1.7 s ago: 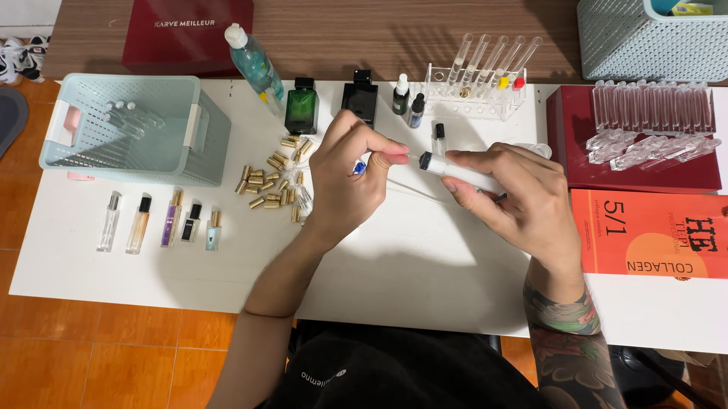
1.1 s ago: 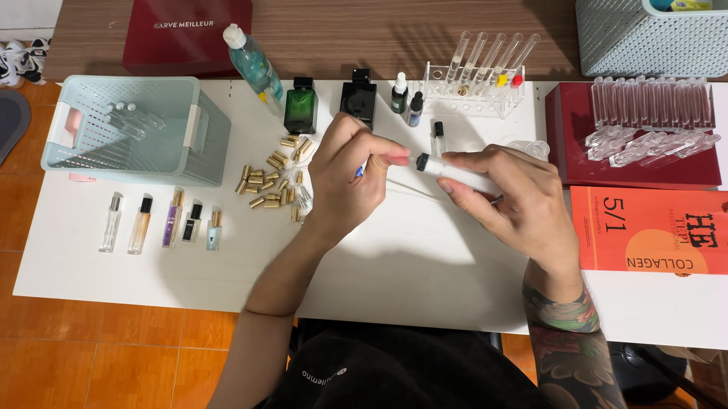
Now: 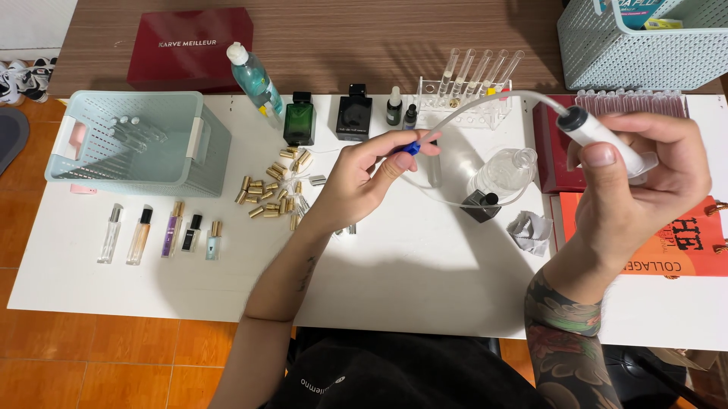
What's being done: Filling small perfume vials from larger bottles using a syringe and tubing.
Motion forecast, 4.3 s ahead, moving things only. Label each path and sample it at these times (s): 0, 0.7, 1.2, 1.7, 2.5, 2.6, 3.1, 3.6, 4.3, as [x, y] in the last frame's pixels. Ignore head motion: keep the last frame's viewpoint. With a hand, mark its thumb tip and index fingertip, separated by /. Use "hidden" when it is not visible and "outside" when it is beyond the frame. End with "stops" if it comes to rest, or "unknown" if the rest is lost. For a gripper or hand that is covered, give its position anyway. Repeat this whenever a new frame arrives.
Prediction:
plastic syringe with white plunger: [603, 141] [641, 148] [484, 201] [454, 192] [432, 196] stops
clear tubing with blue clamp: [411, 149] [437, 132] [373, 169] [369, 140] [371, 132] stops
left hand: [411, 159]/[430, 138] [430, 195]/[431, 151] [461, 186]/[498, 188] [422, 162]/[454, 187] [405, 140]/[432, 168] [404, 139]/[430, 168] [400, 139]/[425, 167] [405, 139]/[429, 168] [398, 138]/[425, 167]
right hand: [595, 140]/[610, 135] [639, 153]/[644, 146] [495, 224]/[512, 208] [465, 223]/[464, 224] [440, 241]/[450, 256] [438, 244]/[449, 260] [436, 253]/[441, 266] [447, 255]/[438, 274] [443, 252]/[441, 274]

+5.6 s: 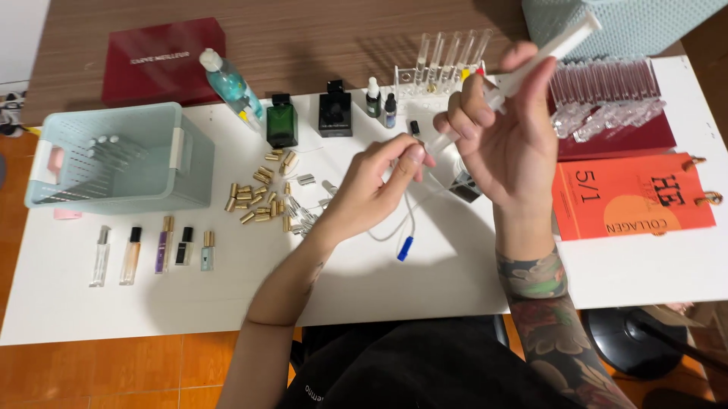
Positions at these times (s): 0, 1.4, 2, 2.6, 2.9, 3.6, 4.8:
plastic syringe with white plunger: [506, 89] [505, 116] [508, 117] [502, 124] [506, 131] [553, 144] [396, 191]
clear tubing with blue clamp: [405, 248] [386, 225] [382, 226] [419, 203] [421, 201] [382, 245] [357, 165]
left hand: [418, 150]/[426, 162] [425, 162]/[433, 176] [424, 159]/[431, 180] [423, 161]/[430, 181] [424, 167]/[425, 193] [396, 158]/[403, 184] [356, 168]/[365, 140]
right hand: [569, 68]/[507, 81] [584, 74]/[535, 131] [588, 73]/[534, 130] [568, 80]/[532, 132] [581, 85]/[533, 138] [672, 129]/[565, 155] [385, 198]/[370, 191]

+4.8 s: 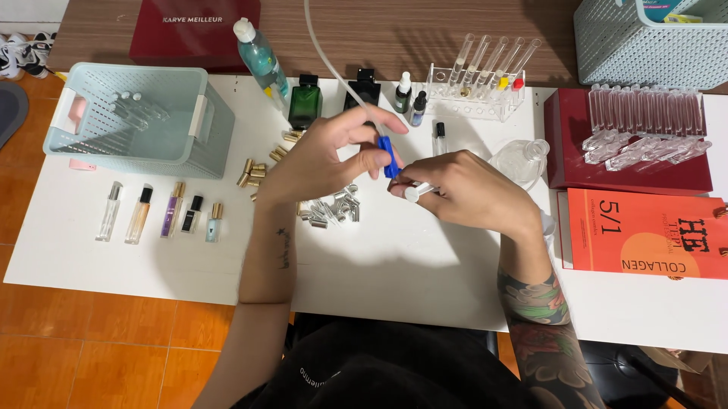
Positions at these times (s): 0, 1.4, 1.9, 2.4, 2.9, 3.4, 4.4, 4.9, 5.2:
plastic syringe with white plunger: [423, 189] [428, 164] [428, 164] [568, 115] [656, 98] [587, 107] [587, 97] [659, 119] [695, 130]
clear tubing with blue clamp: [388, 157] [391, 152] [414, 184] [403, 180] [382, 182] [392, 173] [398, 165] [381, 169] [381, 169]
left hand: [387, 160]/[400, 132] [388, 133]/[387, 126] [399, 149]/[399, 150] [395, 156]/[399, 155] [393, 175]/[393, 147] [397, 182]/[401, 164] [395, 177]/[402, 167] [391, 177]/[385, 204] [391, 186]/[385, 210]
right hand: [411, 194]/[396, 185] [394, 175]/[403, 159] [395, 166]/[410, 157] [542, 120]/[548, 103] [704, 84]/[656, 113] [670, 77]/[612, 127] [632, 72]/[604, 115] [715, 110]/[686, 137] [723, 128]/[723, 147]

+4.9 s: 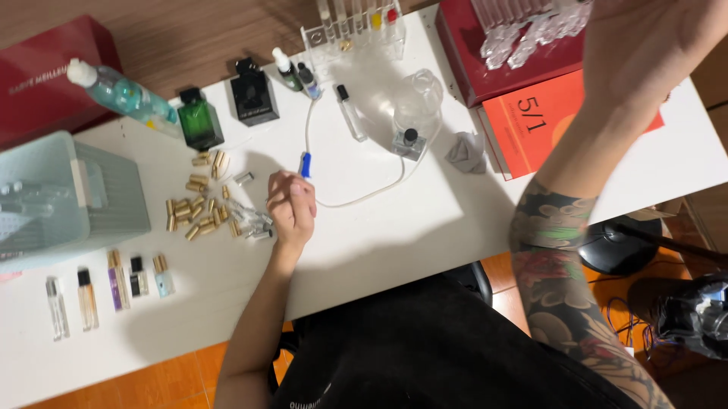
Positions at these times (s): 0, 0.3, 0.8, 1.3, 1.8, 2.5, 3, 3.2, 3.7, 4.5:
plastic syringe with white plunger: [538, 10] [580, 4] outside [526, 86] [358, 160] [367, 64] [361, 52] [355, 59] [349, 73] [334, 106]
small clear glass vial: hidden hidden [614, 3] [438, 79] [265, 189] [278, 165] [303, 170] stops
left hand: [300, 181]/[310, 208] [305, 190]/[312, 215] [308, 196]/[306, 217] [332, 194]/[319, 152] [288, 202]/[249, 143] [298, 179]/[285, 143] [321, 183]/[309, 147] stops
right hand: outside/[569, 19] outside/[614, 10] [603, 17]/[618, 5] [467, 74]/[477, 60] [322, 183]/[306, 140] [351, 70]/outside [349, 53]/outside [345, 59]/outside [343, 68]/[378, 1] [342, 74]/[359, 48]

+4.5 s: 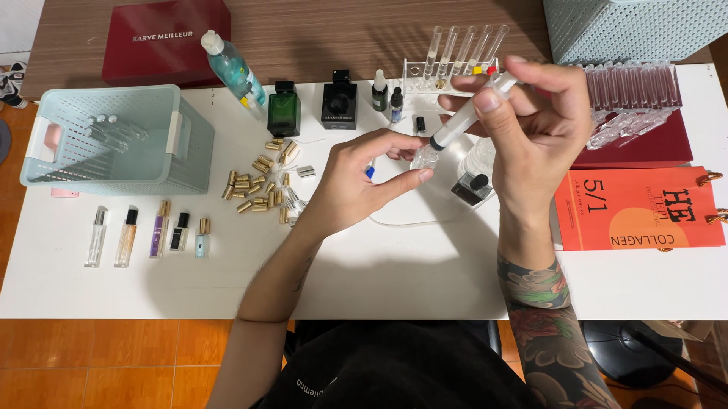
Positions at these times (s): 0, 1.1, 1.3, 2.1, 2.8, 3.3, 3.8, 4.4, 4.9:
plastic syringe with white plunger: [470, 115] [623, 76] [626, 79] [654, 92] [498, 141] [461, 150] [461, 156] [457, 158] [453, 166]
clear tubing with blue clamp: [370, 172] [370, 172] [370, 172] [380, 183] [353, 217] [350, 186] [357, 195] [362, 199] [363, 202]
small clear glass vial: [423, 159] [403, 168] [400, 184] stops
left hand: [427, 179]/[422, 146] [400, 178]/[404, 164] [396, 173]/[402, 155] [393, 140]/[403, 122] [373, 150]/[384, 146] [374, 142]/[378, 139] [384, 147]/[384, 141] [387, 149]/[382, 145] [378, 152]/[380, 153]
right hand: [491, 91]/[511, 76] [656, 83]/[665, 61] [661, 73]/[665, 55] [713, 84]/[727, 46] [508, 138]/[500, 113] [441, 162]/[452, 135] [443, 165]/[452, 144] [439, 167]/[450, 145] [436, 177]/[445, 152]

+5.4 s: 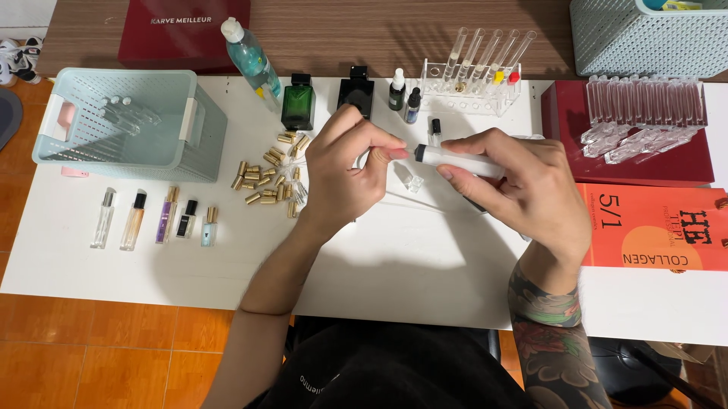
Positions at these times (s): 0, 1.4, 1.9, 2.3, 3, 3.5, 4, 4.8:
plastic syringe with white plunger: [464, 162] [635, 129] [654, 120] [652, 172] [506, 178] [467, 165] [451, 156] [446, 159]
clear tubing with blue clamp: [388, 192] [419, 145] [429, 151] [422, 179] [386, 147] [396, 109] [390, 98] [380, 100]
left hand: [384, 141]/[395, 147] [415, 150]/[437, 159] [423, 173]/[448, 124] [457, 266]/[475, 243] [481, 161]/[516, 175] [439, 126]/[471, 152] [420, 98]/[446, 130] [408, 85]/[437, 120]
right hand: [448, 172]/[456, 150] [621, 124]/[636, 118] [647, 121]/[657, 117] [637, 173]/[666, 147] [533, 209]/[525, 208] [478, 199]/[475, 205] [461, 209]/[466, 220] [462, 216]/[454, 233]

